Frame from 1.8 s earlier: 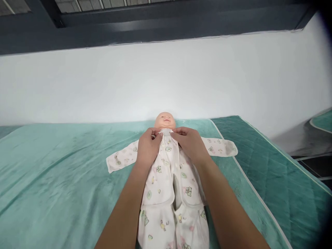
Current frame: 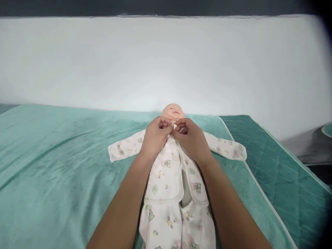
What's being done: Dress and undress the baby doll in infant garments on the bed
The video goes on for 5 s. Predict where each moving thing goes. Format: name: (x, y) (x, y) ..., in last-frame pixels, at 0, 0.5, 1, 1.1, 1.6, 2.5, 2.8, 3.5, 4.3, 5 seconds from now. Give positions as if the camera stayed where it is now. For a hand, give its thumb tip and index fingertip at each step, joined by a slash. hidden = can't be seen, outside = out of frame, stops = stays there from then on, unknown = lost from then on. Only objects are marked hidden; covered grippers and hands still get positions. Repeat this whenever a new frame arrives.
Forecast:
white printed baby jacket: (173, 167) (174, 167) (174, 167) (174, 167) (174, 166) (176, 165) (177, 166) stops
left hand: (175, 126)/(172, 124) (173, 128)/(173, 125) (170, 127)/(178, 125) (170, 127)/(177, 125) (170, 125)/(175, 124) (176, 134)/(174, 138) (177, 134)/(176, 136) (176, 140)/(178, 141) (177, 141)/(179, 142) (177, 144)/(180, 144)
right hand: (174, 131)/(175, 126) (179, 129)/(176, 126) (182, 124)/(179, 131) (182, 124)/(179, 131) (182, 123)/(180, 132) (180, 135)/(182, 142) (180, 136)/(181, 139) (182, 143)/(181, 137) (186, 143)/(183, 140) (181, 148)/(181, 142)

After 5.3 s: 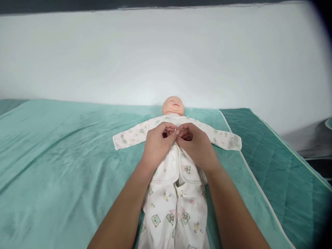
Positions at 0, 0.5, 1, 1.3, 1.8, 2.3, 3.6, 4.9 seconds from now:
left hand: (178, 131)/(177, 130) (175, 131)/(175, 129) (173, 134)/(175, 132) (174, 133)/(177, 137) (178, 146)/(173, 150) (176, 141)/(173, 143) (173, 148)/(174, 143) (168, 140)/(164, 152)
right hand: (177, 137)/(177, 132) (177, 138)/(178, 131) (178, 151)/(189, 154) (181, 153)/(189, 161) (182, 146)/(183, 147) (179, 147)/(179, 142) (179, 145)/(175, 145) (187, 139)/(184, 133)

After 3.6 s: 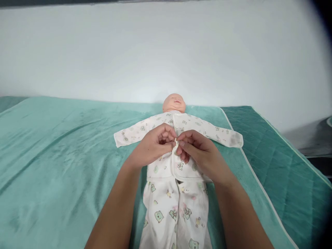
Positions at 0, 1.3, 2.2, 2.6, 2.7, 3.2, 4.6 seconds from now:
white printed baby jacket: (175, 151) (178, 146) (174, 144) (177, 142) (176, 144) (176, 140) (176, 140)
left hand: (175, 145)/(176, 140) (170, 137)/(166, 148) (150, 124)/(155, 118) (134, 144)/(131, 130) (127, 148)/(123, 134) (118, 156)/(121, 144) outside
right hand: (181, 142)/(177, 142) (189, 135)/(186, 130) (195, 126)/(193, 118) (207, 141)/(213, 128) (216, 146)/(224, 133) (226, 194)/(228, 173) outside

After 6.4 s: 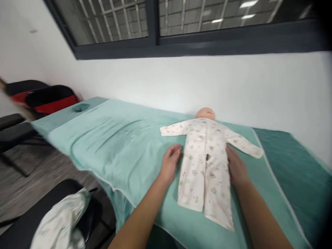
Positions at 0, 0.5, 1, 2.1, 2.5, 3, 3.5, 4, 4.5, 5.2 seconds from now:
white baby garment with teal print: (61, 221) (59, 243) (88, 202) (286, 191) (294, 190) stops
left hand: (178, 151)/(178, 147) (71, 219)/(52, 217) (88, 197)/(81, 186) (201, 140)/(198, 134) (206, 116)/(208, 114) (205, 117)/(209, 116) (203, 118)/(210, 116) (203, 121)/(209, 121) (205, 124)/(208, 122) (205, 124)/(209, 122)

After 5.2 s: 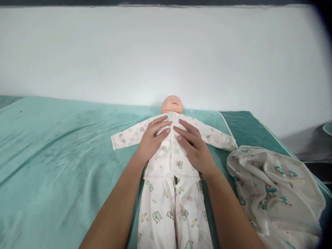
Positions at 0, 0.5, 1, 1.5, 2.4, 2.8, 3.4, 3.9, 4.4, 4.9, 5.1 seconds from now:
white printed baby jacket: (172, 147) (172, 148) (172, 147) (173, 147) (171, 147) (172, 148) (173, 150) (173, 148) (173, 149) (174, 149) (202, 140)
left hand: (169, 129)/(174, 123) (169, 130)/(175, 123) (169, 130)/(175, 122) (168, 131)/(179, 127) (166, 133)/(177, 130) (170, 143)/(174, 144) (174, 146)/(171, 149) (172, 145)/(174, 143) (172, 146)/(172, 144) (172, 141)/(170, 144) (115, 123)/(116, 126)
right hand: (179, 137)/(173, 128) (179, 137)/(173, 126) (179, 137)/(175, 126) (183, 135)/(179, 128) (174, 148)/(178, 146) (174, 145)/(176, 146) (175, 145)/(174, 146) (175, 143)/(175, 145) (175, 144)/(175, 146) (182, 138)/(182, 141) (232, 130)/(228, 126)

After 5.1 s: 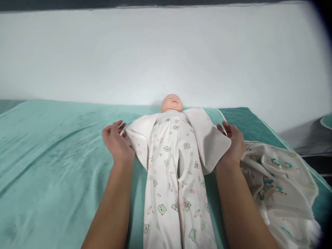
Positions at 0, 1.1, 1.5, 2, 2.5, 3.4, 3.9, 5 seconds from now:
white printed baby jacket: (201, 136) (144, 140) (146, 141) (144, 148) (147, 148) (148, 149) (201, 139) (203, 140)
baby doll in printed overalls: (173, 142) (173, 142) (173, 142) (173, 142) (179, 151) (179, 156) (174, 149) (174, 149)
left hand: (118, 122)/(119, 125) (136, 126)/(142, 122) (135, 128)/(139, 124) (137, 129)/(141, 124) (132, 131)/(138, 124) (135, 136)/(132, 127) (137, 138)/(138, 127) (195, 128)/(196, 126)
right hand: (230, 125)/(226, 122) (202, 120)/(199, 120) (192, 116)/(186, 109) (144, 132)/(141, 125) (149, 127)/(145, 124) (173, 118)/(167, 116) (209, 123)/(205, 120) (207, 119)/(203, 123)

